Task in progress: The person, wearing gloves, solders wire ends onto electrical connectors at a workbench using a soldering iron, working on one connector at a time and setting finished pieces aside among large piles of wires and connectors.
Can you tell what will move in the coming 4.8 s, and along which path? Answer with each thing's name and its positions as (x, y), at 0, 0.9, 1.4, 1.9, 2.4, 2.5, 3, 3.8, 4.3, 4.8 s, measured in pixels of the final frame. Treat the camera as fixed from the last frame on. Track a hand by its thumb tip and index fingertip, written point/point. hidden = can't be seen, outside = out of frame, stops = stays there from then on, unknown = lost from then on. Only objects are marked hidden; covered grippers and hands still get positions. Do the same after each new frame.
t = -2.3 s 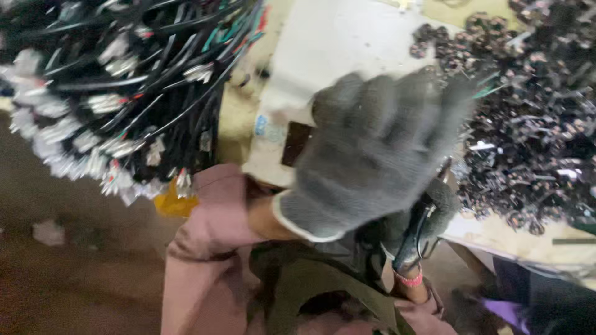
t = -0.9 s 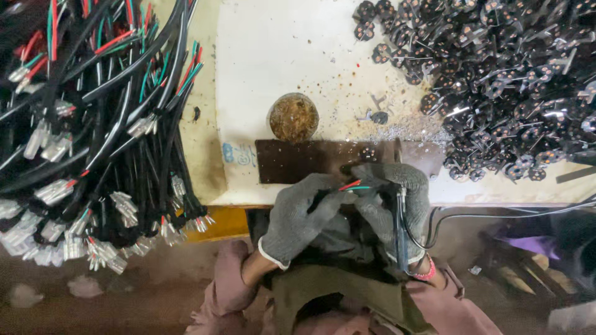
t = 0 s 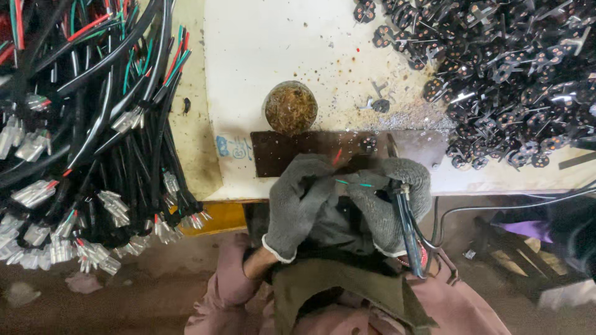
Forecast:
blue-handled soldering iron: (402, 209) (405, 202) (410, 200) (397, 185) (367, 189) (365, 187) (379, 210) stops
black cable with red and green wires: (333, 179) (344, 190) (345, 186) (269, 128) (319, 159) (321, 157) (323, 157) stops
round black connector with metal tab: (369, 145) (369, 145) (369, 145) (369, 141) (336, 154) (334, 152) stops
left hand: (335, 187)/(331, 174) (340, 197)/(336, 189) (344, 193)/(343, 188) (277, 134)/(264, 131) (314, 165)/(306, 160) (320, 166)/(314, 160) (327, 167)/(319, 167) (332, 174)/(325, 167) stops
right hand: (350, 189)/(386, 168) (363, 200)/(387, 167) (358, 189)/(380, 172) (366, 155)/(393, 143) (331, 170)/(345, 152) (325, 178)/(351, 154) (361, 198)/(362, 189) (356, 196)/(359, 185) (356, 202)/(356, 188) (359, 202)/(361, 187)

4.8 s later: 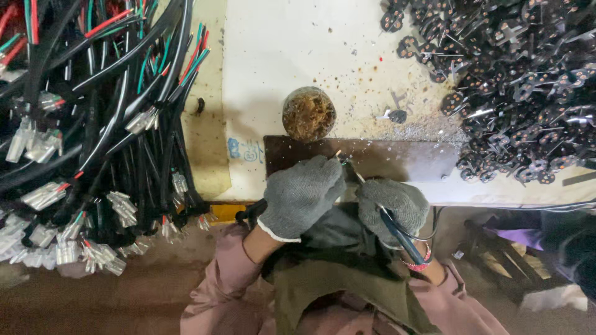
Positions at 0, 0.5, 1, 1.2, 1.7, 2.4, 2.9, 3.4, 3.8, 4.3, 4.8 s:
blue-handled soldering iron: (384, 213) (383, 213) (411, 209) (434, 247) (394, 217) (408, 212) (409, 209) (402, 218) (401, 218) (412, 210) (415, 214)
black cable with red and green wires: (335, 160) (335, 161) (343, 165) (345, 165) (344, 164) (346, 180) (343, 183) (347, 185) (348, 185) (349, 186) (337, 178)
round black connector with metal tab: (344, 161) (342, 160) (347, 163) (350, 164) (347, 159) (353, 158) (340, 158) (350, 171) (351, 169) (344, 160) (329, 156)
left hand: (340, 183)/(336, 174) (341, 184)/(336, 174) (346, 182)/(338, 183) (349, 180)/(339, 182) (348, 170)/(339, 168) (348, 193)/(343, 167) (339, 193)/(338, 184) (343, 198)/(340, 192) (344, 197)/(344, 194) (347, 195)/(347, 187) (331, 187)/(328, 181)
right hand: (365, 208)/(367, 193) (360, 205)/(364, 192) (380, 199)/(394, 186) (382, 201)/(398, 189) (352, 193)/(370, 184) (362, 187)/(398, 172) (361, 190)/(387, 174) (365, 200)/(368, 191) (367, 200)/(371, 195) (361, 195)/(388, 176) (376, 188)/(397, 176)

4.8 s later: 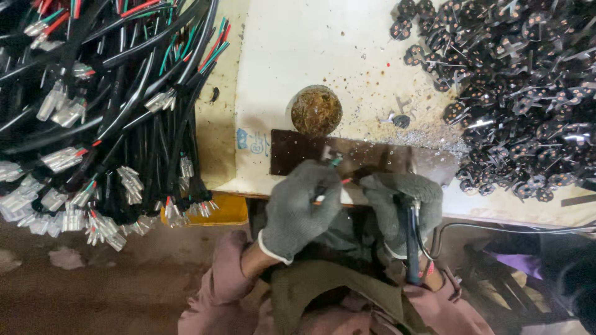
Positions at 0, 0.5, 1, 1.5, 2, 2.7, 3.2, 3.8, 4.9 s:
blue-handled soldering iron: (412, 219) (411, 203) (389, 207) (388, 204) (392, 203) (388, 226) stops
black cable with red and green wires: (338, 177) (291, 153) (351, 186) (351, 171) (351, 172) (353, 166) stops
round black connector with metal tab: (332, 156) (276, 130) (361, 165) stops
left hand: (331, 186)/(329, 179) (293, 159)/(287, 154) (348, 192)/(348, 183) (351, 182)/(349, 167) (350, 177)/(349, 167) (354, 177)/(349, 171) (353, 186)/(353, 171) stops
right hand: (376, 191)/(397, 180) (380, 179)/(405, 171) (363, 185)/(371, 173) (355, 183)/(373, 167) (360, 179)/(375, 164) (368, 208)/(378, 197) (370, 211)/(376, 201) stops

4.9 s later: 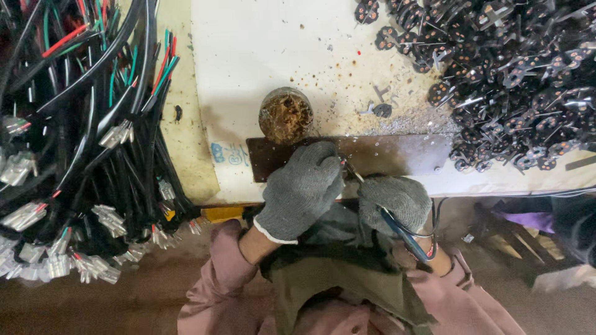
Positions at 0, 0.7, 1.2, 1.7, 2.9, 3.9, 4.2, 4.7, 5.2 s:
blue-handled soldering iron: (384, 212) (421, 217) (398, 200) (418, 192) (416, 209) (413, 184) (409, 184) (432, 224) (404, 211)
black cable with red and green wires: (339, 162) (314, 165) (316, 162) (315, 162) (345, 167) hidden hidden hidden hidden
black cable with red and green wires: hidden hidden hidden hidden hidden hidden (180, 102) (339, 189) (343, 188)
round black connector with metal tab: (344, 160) (317, 163) (321, 159) (320, 160) (350, 166) hidden hidden hidden hidden
round black connector with metal tab: hidden hidden (386, 141) (378, 146) (370, 149) stops
left hand: (340, 179)/(335, 168) (313, 172)/(311, 168) (317, 171)/(313, 168) (315, 171)/(313, 164) (347, 182)/(341, 174) (269, 182)/(269, 144) (197, 168)/(185, 139) (331, 198)/(329, 190) (335, 196)/(335, 185)
right hand: (367, 202)/(367, 191) (405, 193)/(410, 180) (387, 163)/(392, 161) (386, 160)/(404, 148) (388, 175)/(390, 168) (385, 161)/(407, 153) (380, 163)/(397, 150) (379, 190)/(408, 178) (357, 189)/(385, 175)

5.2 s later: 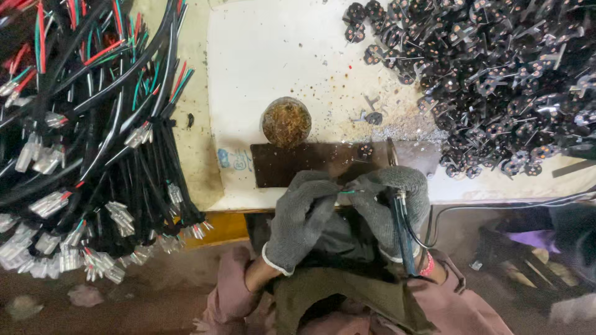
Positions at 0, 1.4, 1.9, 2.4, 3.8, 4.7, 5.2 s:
blue-handled soldering iron: (399, 212) (396, 209) (393, 208) (395, 221) (350, 192) (376, 207) (373, 210)
black cable with red and green wires: (341, 191) (345, 202) (342, 198) (333, 188) (312, 170) (317, 162) (318, 163)
round black connector with metal tab: (366, 150) (366, 150) (366, 150) (366, 150) (318, 160) stops
left hand: (333, 197)/(333, 187) (342, 212)/(341, 200) (336, 208)/(333, 195) (329, 196)/(324, 189) (308, 179)/(304, 167) (318, 169)/(311, 168) (327, 172)/(317, 176)
right hand: (354, 194)/(379, 178) (357, 203)/(377, 180) (352, 203)/(373, 175) (360, 195)/(397, 188) (325, 176)/(330, 162) (352, 197)/(354, 184) (353, 205)/(354, 190)

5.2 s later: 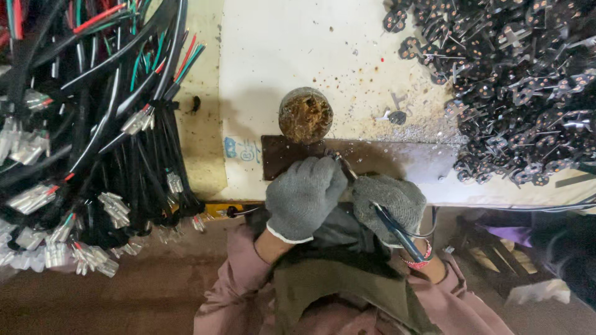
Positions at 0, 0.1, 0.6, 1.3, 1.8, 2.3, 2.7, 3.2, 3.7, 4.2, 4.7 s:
blue-handled soldering iron: (380, 209) (382, 209) (385, 206) (391, 208) (383, 206) (384, 205) (473, 222) (424, 218) (379, 187) (363, 197) (390, 217)
black cable with red and green wires: (331, 159) (332, 160) (334, 160) (333, 158) (334, 158) (334, 158) (334, 159) (342, 163) (347, 167) (343, 172) (351, 191)
round black connector with metal tab: (333, 154) (335, 155) (337, 156) (338, 154) (338, 155) (337, 154) (337, 155) (345, 160) (352, 161) stops
left hand: (338, 169)/(329, 173) (340, 171)/(329, 173) (336, 169)/(333, 164) (339, 170)/(330, 169) (339, 172)/(330, 168) (339, 172)/(331, 168) (336, 168)/(334, 162) (344, 178)/(339, 175) (353, 179)/(341, 175) (350, 171)/(342, 165) (350, 169)/(343, 168)
right hand: (359, 203)/(362, 188) (359, 200)/(361, 188) (360, 192)/(364, 182) (365, 199)/(370, 183) (361, 200)/(362, 186) (358, 199)/(361, 185) (447, 214)/(458, 189) (391, 200)/(408, 182) (356, 164)/(373, 150) (352, 196)/(343, 179) (352, 200)/(361, 191)

